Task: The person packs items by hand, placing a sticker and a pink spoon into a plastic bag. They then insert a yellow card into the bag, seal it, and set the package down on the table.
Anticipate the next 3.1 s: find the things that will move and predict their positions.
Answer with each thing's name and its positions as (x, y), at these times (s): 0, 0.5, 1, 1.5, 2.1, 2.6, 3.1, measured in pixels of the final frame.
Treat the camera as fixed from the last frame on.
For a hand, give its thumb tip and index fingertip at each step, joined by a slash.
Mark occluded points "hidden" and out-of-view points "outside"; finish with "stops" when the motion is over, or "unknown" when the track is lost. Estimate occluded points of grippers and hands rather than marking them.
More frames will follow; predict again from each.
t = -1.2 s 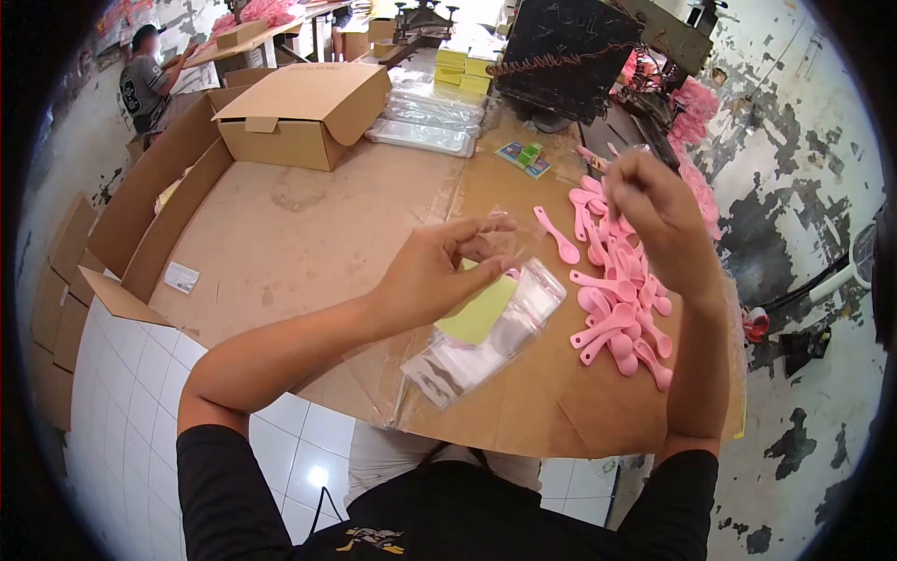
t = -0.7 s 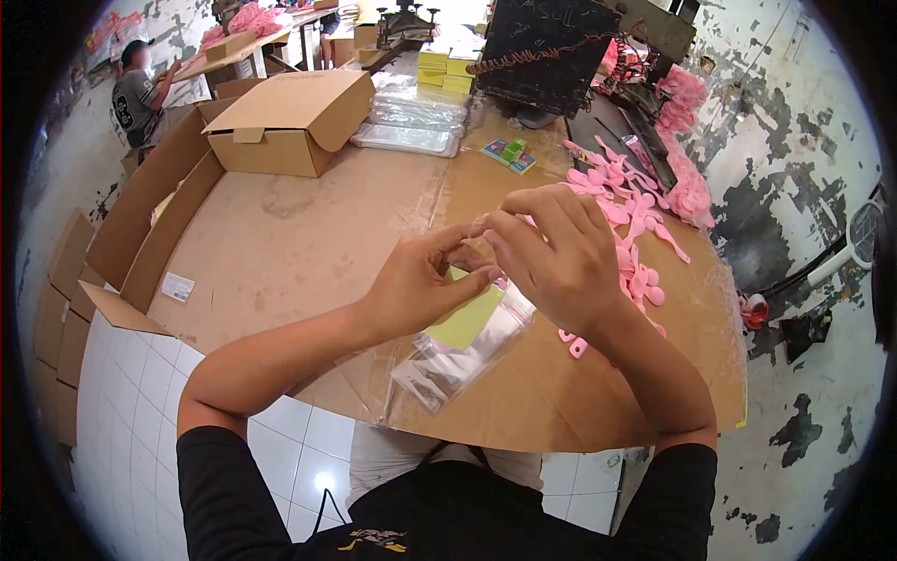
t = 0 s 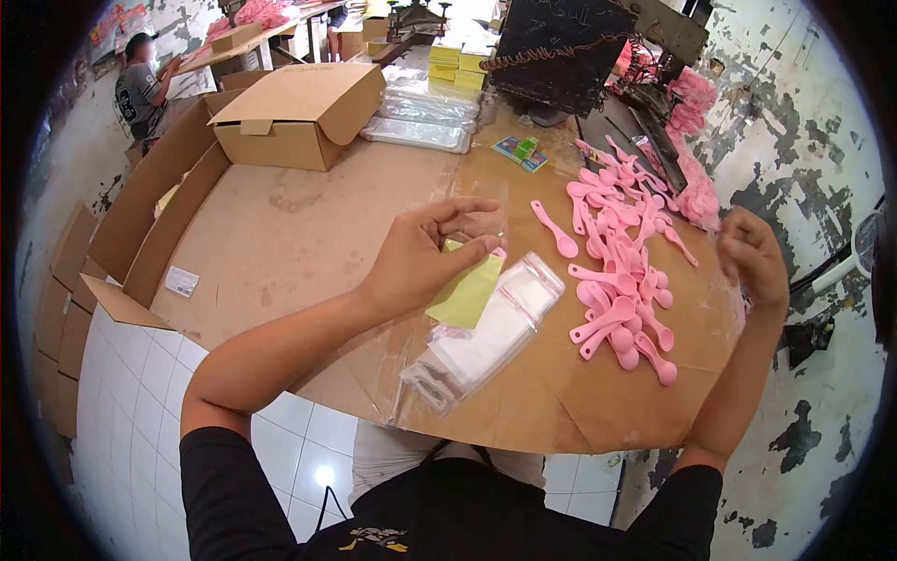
clear plastic bag with yellow card and pink spoon: (467, 285) (486, 291) (494, 281) (496, 284) (500, 282) (497, 281) (502, 263)
left hand: (494, 244)/(498, 206) (498, 240)/(501, 237) (488, 241)/(497, 236) (484, 245)/(490, 238) (473, 249)/(484, 243) (480, 247)/(486, 233) (491, 235)/(496, 223)
right hand: (728, 242)/(728, 245) (581, 274)/(578, 238) (524, 249)/(517, 240) (525, 251)/(521, 245) (536, 253)/(524, 243) (527, 256)/(520, 242) (523, 267)/(521, 223)

